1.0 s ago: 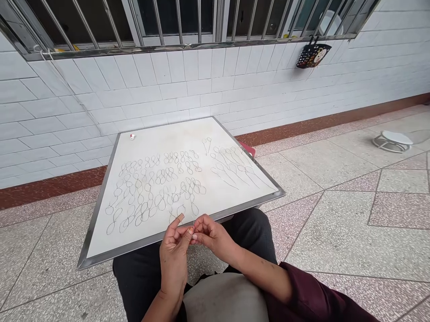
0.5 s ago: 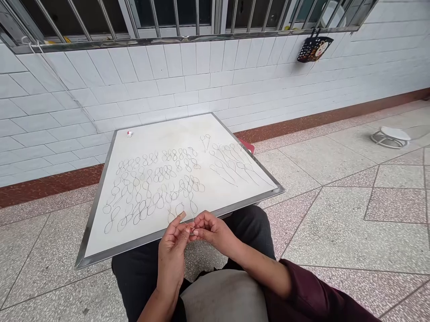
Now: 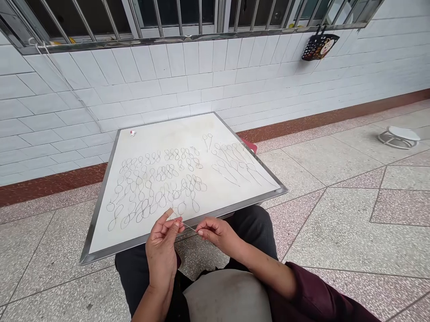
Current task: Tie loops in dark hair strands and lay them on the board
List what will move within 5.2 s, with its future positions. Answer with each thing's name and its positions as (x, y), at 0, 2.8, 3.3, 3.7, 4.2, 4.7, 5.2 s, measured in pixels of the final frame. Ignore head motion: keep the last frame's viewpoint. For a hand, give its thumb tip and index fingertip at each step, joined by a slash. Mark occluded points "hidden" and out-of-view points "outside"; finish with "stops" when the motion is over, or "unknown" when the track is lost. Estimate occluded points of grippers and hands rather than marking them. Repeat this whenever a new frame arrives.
dark hair strand: (195, 203) (195, 203) (195, 203) (195, 203) (200, 204) (198, 212) (194, 233)
left hand: (179, 220)/(171, 211) (165, 246)/(161, 239) (171, 256)/(169, 249) (163, 255)/(163, 249) (173, 250)/(173, 243) (191, 213)/(187, 205) (190, 230)/(183, 218)
right hand: (197, 231)/(197, 235) (224, 199)/(222, 201) (215, 203)/(213, 204) (201, 203)/(201, 205) (206, 204)/(204, 205) (204, 208)/(202, 208) (203, 229)/(195, 229)

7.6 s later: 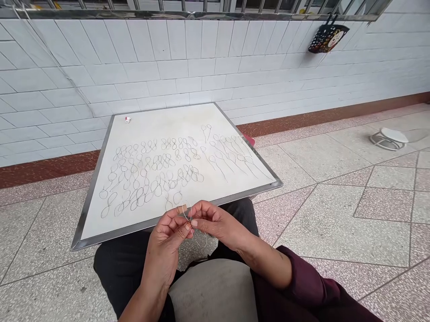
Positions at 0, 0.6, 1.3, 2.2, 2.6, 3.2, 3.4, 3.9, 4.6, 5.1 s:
dark hair strand: (195, 229) (183, 234) (177, 233) (171, 224) (168, 225) (159, 226) (174, 227) (172, 223) (175, 219) (174, 225)
left hand: (191, 221)/(188, 211) (175, 218)/(165, 204) (161, 213)/(148, 202) (156, 211)/(142, 201) (150, 211)/(135, 202) (139, 212)/(125, 204) (151, 211)/(138, 201) (162, 210)/(148, 200) (165, 206)/(155, 197) (167, 206)/(151, 190)
right hand: (191, 223)/(192, 219) (197, 222)/(197, 224) (191, 241)/(194, 241) (182, 233)/(183, 238) (183, 238)/(184, 243) unknown

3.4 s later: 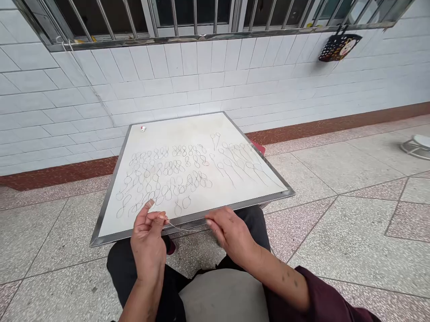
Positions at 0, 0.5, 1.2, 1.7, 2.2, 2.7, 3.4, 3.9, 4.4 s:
dark hair strand: (183, 228) (181, 224) (183, 221) (183, 227) (197, 231) (205, 222) (234, 200) (231, 181) (230, 179)
left hand: (162, 212)/(150, 202) (172, 212)/(159, 202) (175, 208)/(166, 199) (176, 208)/(162, 193) (196, 215)/(185, 199) (208, 232)/(201, 211) (209, 241)/(206, 226) (198, 228)/(195, 221) (202, 227)/(198, 220)
right hand: (207, 223)/(203, 220) (188, 230)/(187, 234) (187, 229)/(188, 234) (205, 222)/(205, 227) (194, 215)/(195, 215) (203, 202)/(205, 206) (227, 180)/(229, 184) (228, 173)/(229, 172) (229, 174)/(230, 173)

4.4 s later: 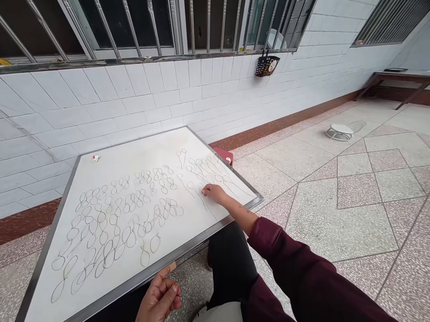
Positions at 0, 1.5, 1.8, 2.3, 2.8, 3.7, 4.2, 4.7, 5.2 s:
dark hair strand: (204, 199) (196, 218) (185, 237) (189, 253) (189, 265) (188, 290) (185, 280) (186, 280) (183, 278)
left hand: (175, 280)/(172, 265) (183, 226)/(179, 219) (183, 230)/(176, 224) (183, 245)/(181, 237) (180, 249)/(178, 241) (185, 261)/(173, 241) (184, 262)/(172, 242) (185, 264)/(174, 245) (183, 268)/(172, 243)
right hand: (202, 194)/(203, 192) (199, 212)/(198, 212) (186, 235)/(185, 237) (184, 243)/(184, 240) (184, 248)/(185, 242) (183, 257)/(186, 250) (181, 261)/(185, 254) (180, 262)/(184, 255) (187, 245)/(178, 252)

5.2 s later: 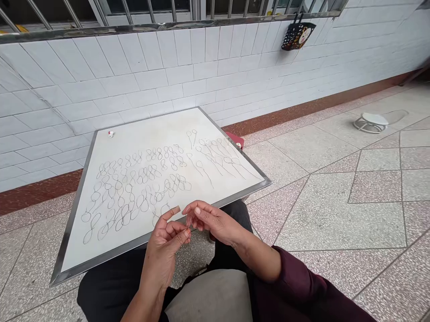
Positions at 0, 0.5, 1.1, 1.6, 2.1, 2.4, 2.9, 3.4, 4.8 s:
dark hair strand: (189, 234) (189, 242) (191, 252) (192, 253) (195, 252) (191, 251) (182, 231) (181, 227) (184, 252)
left hand: (190, 227)/(180, 208) (193, 233)/(184, 212) (193, 233)/(187, 216) (192, 232)/(182, 215) (193, 233)/(180, 216) (186, 230)/(174, 215) (181, 230)/(168, 215) (181, 228)/(168, 216) (180, 231)/(169, 220)
right hand: (194, 208)/(185, 215) (188, 229)/(185, 228) (188, 232)/(186, 231) (187, 231)/(185, 231) (185, 231)/(184, 230) (180, 226)/(179, 226) (179, 222)/(183, 230) (177, 227)/(181, 227) (172, 228)/(178, 226)

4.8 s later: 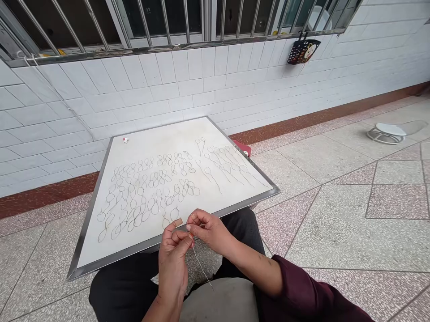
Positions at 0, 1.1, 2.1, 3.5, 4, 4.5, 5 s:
dark hair strand: (196, 252) (181, 241) (177, 242) (224, 185) (223, 185) hidden hidden
left hand: (192, 232)/(181, 221) (178, 230)/(167, 222) (168, 227)/(158, 222) unknown
right hand: (184, 228)/(189, 228) (180, 247)/(186, 243) (184, 248)/(183, 246) (225, 184)/(225, 185) (223, 182)/(223, 183) (213, 211)/(211, 213) (207, 216)/(205, 217)

